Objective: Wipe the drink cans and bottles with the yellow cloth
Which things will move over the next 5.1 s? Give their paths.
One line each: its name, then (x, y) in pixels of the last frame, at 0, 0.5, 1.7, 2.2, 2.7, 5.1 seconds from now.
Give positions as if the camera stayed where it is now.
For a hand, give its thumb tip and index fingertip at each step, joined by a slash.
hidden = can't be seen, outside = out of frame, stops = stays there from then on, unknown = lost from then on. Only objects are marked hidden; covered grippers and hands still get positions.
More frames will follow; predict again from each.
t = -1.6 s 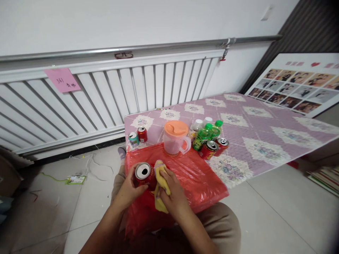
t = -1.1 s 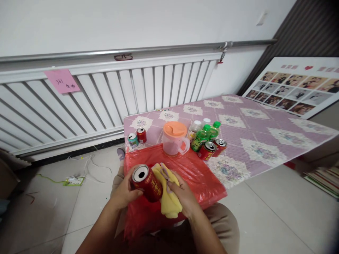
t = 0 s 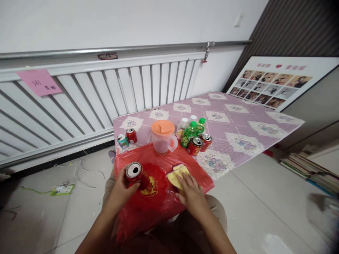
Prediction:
red drink can: (134, 175) (155, 185) (219, 156) (215, 154) stops
yellow cloth: (179, 176) (185, 184) stops
left hand: (140, 181)/(133, 165) (158, 196)/(154, 173) (152, 186)/(146, 177) (153, 187)/(149, 179) (154, 187)/(148, 179) (132, 137)/(128, 126)
right hand: (180, 193)/(175, 176) (164, 206)/(163, 178) (212, 161)/(217, 157) (209, 157)/(214, 154) (210, 159)/(220, 153) unknown

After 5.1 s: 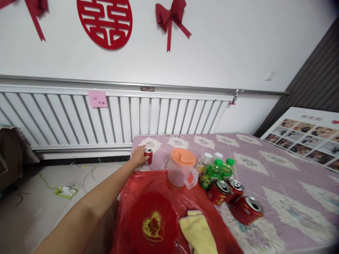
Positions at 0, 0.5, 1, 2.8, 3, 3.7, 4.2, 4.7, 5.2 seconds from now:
red drink can: (148, 156) (149, 156) (153, 155) (152, 215) stops
plastic pitcher with orange lid: (182, 168) (182, 168) (182, 168) (179, 168) (178, 166) (189, 161) (192, 197) (183, 208) (177, 207)
left hand: (148, 157)/(147, 146) (151, 157)/(147, 146) (153, 157)/(150, 142) (151, 224)/(151, 199) (151, 225)/(151, 199) (151, 224)/(150, 199) (150, 223)/(147, 201) stops

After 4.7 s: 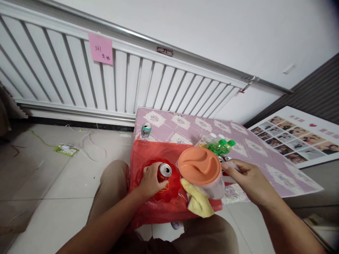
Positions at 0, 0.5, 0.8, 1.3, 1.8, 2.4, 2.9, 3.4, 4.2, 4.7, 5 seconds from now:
plastic pitcher with orange lid: (202, 172) (197, 171) (196, 171) (193, 170) stops
right hand: (220, 164)/(221, 170) (207, 163)/(213, 169) (205, 164)/(212, 171) (199, 164)/(207, 169) (197, 163)/(205, 168) (198, 164)/(202, 165) (197, 164)/(202, 165) (198, 163)/(206, 167) stops

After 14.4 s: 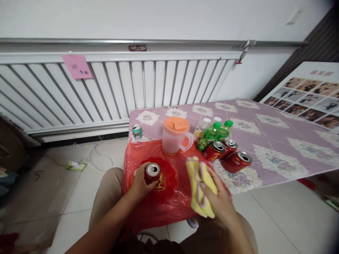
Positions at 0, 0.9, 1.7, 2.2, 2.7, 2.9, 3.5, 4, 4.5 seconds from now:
yellow cloth: (201, 187) (164, 167) (147, 191) (165, 187) (163, 187) (164, 188) (162, 189) (160, 186) (159, 184)
right hand: (199, 180)/(204, 167) (166, 174)/(156, 165) (159, 203)/(149, 183) (172, 194)/(168, 172) (163, 177)/(167, 167) (163, 179)/(166, 171) (163, 178)/(165, 169) (160, 177)/(162, 169) (160, 175)/(164, 166)

